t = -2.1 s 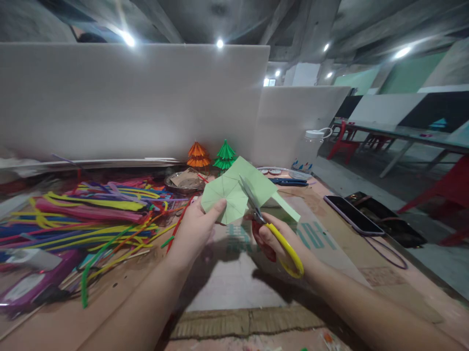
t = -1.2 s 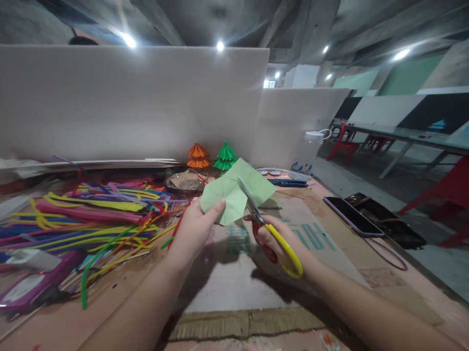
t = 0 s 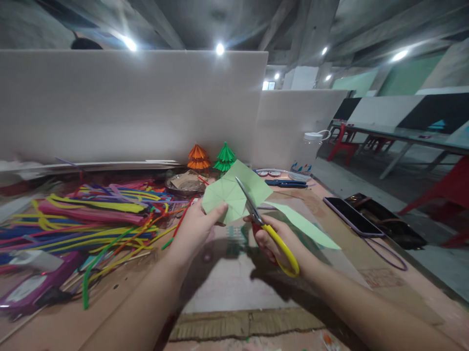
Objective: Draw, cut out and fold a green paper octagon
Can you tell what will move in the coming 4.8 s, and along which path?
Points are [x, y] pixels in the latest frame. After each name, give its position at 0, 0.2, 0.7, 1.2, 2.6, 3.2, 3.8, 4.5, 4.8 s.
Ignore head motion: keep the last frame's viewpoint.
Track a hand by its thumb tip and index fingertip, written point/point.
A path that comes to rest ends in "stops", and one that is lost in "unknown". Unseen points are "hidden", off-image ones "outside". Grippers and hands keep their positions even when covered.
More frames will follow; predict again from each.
green paper octagon: [218, 194] [217, 193] [218, 196] [224, 201] stops
green paper sheet offcut: [266, 196] [267, 198] [279, 214] [282, 218] [283, 220] [281, 220] [280, 215] stops
right hand: [254, 231]/[244, 223] [254, 232]/[243, 225] [257, 234]/[242, 227] [260, 231]/[246, 228] [260, 233]/[254, 241] [260, 232]/[259, 239] [260, 231]/[248, 226] [259, 231]/[250, 230] [259, 230]/[252, 231]

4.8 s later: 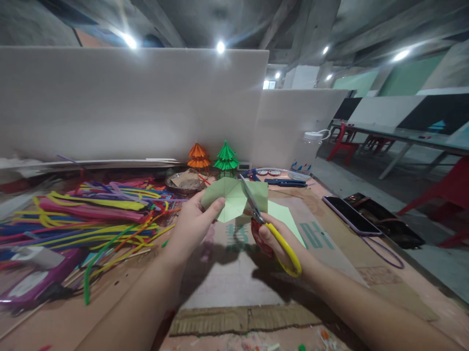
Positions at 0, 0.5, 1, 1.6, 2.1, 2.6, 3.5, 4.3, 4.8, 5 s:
green paper octagon: [225, 199] [224, 199] [224, 199] [224, 199] [223, 199] [223, 198] [223, 198] [209, 188] [211, 208] [211, 216]
green paper sheet offcut: [279, 214] [279, 212] [271, 209] [267, 208] [267, 208] [266, 208] [265, 208] [268, 220] [257, 226] [260, 225]
red and yellow scissors: [264, 223] [263, 224] [263, 223] [263, 223] [263, 223] [263, 224] [263, 223] [257, 228] [254, 255] [254, 255]
left hand: [229, 199]/[224, 196] [228, 199]/[224, 195] [227, 198]/[222, 197] [226, 199]/[220, 198] [227, 199]/[221, 199] [225, 199]/[220, 198] [227, 199]/[222, 197] [209, 189]/[207, 188] unknown
right hand: [258, 228]/[252, 229] [258, 228]/[259, 235] [258, 228]/[254, 230] [259, 229]/[250, 229] [258, 228]/[255, 232] [258, 229]/[252, 231] [257, 228]/[253, 232] [244, 234]/[240, 226] [259, 221]/[257, 209] [271, 219]/[274, 206]

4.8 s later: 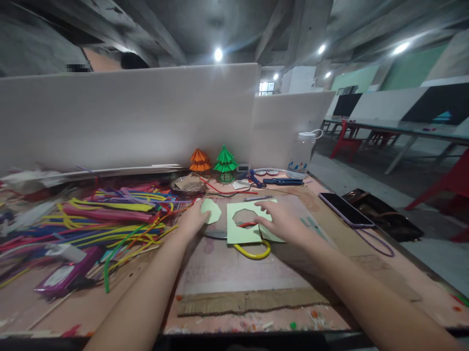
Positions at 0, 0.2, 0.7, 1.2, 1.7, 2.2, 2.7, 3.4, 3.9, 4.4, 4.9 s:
green paper octagon: [211, 207] [212, 215] [207, 216] [207, 216] [207, 216] [207, 216] [207, 216] [207, 216] [207, 216] [211, 216] [209, 199]
green paper sheet offcut: [253, 221] [258, 222] [261, 220] [256, 218] [245, 246] [253, 233] [259, 243] hidden hidden hidden hidden
red and yellow scissors: [248, 246] [248, 246] [248, 246] [248, 246] [248, 246] [248, 246] [248, 246] [248, 246] [248, 246] [248, 246] [235, 231]
purple pen: hidden hidden [257, 198] [257, 198] [257, 198] [257, 198] [257, 198] [257, 198] [257, 198] [252, 201] [259, 236]
right hand: [256, 217]/[254, 206] [268, 215]/[271, 204] [263, 210]/[263, 204] [247, 229]/[242, 214] [241, 232]/[236, 211] [245, 212]/[235, 207] [252, 204]/[263, 226] [337, 292]/[320, 274] [258, 204]/[254, 199] [259, 199]/[259, 199] [248, 241]/[246, 236]

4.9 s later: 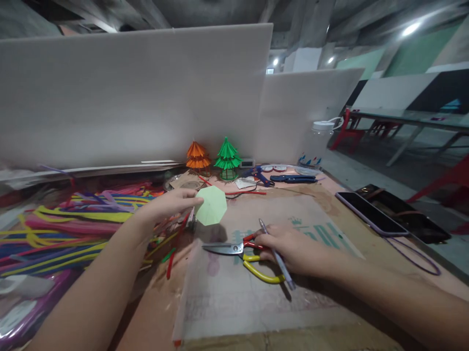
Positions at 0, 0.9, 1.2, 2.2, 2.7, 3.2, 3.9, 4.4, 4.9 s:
green paper octagon: [211, 206] [264, 249] stops
red and yellow scissors: [248, 253] [293, 202] stops
purple pen: [276, 253] [310, 208] [310, 210] [287, 246] [285, 241] [281, 248] [282, 242] [292, 247] [293, 251]
clear triangular ruler: hidden [229, 207] [242, 230] [261, 253] [260, 252] [256, 260] [260, 251] stops
left hand: [208, 202]/[204, 207] [235, 213]/[232, 206] [239, 218]/[237, 213] [258, 256]/[258, 243] [254, 250]/[249, 250] [260, 260]/[243, 256] [250, 257]/[256, 252] [250, 258]/[258, 250] [253, 265]/[262, 256]
right hand: [261, 258]/[257, 251] [298, 209]/[299, 206] [300, 207]/[301, 206] [277, 245]/[277, 244] [277, 243]/[280, 243] [268, 250]/[276, 246] [281, 241]/[279, 243] [273, 248]/[284, 252] [272, 250]/[275, 254]

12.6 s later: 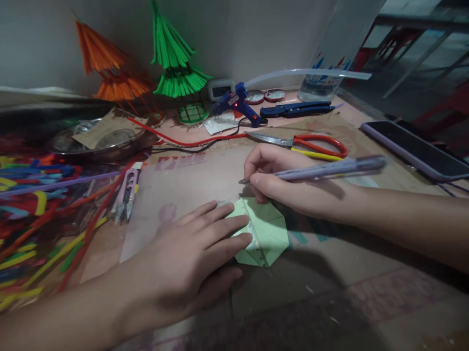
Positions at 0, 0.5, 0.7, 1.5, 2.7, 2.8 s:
purple pen: [317, 172] [297, 167] [297, 166] [380, 58] [336, 106] [317, 124]
right hand: [252, 182]/[253, 181] [244, 182]/[265, 187] [242, 184]/[263, 189] outside/[406, 62] [317, 45]/[330, 101] [305, 67]/[299, 119]

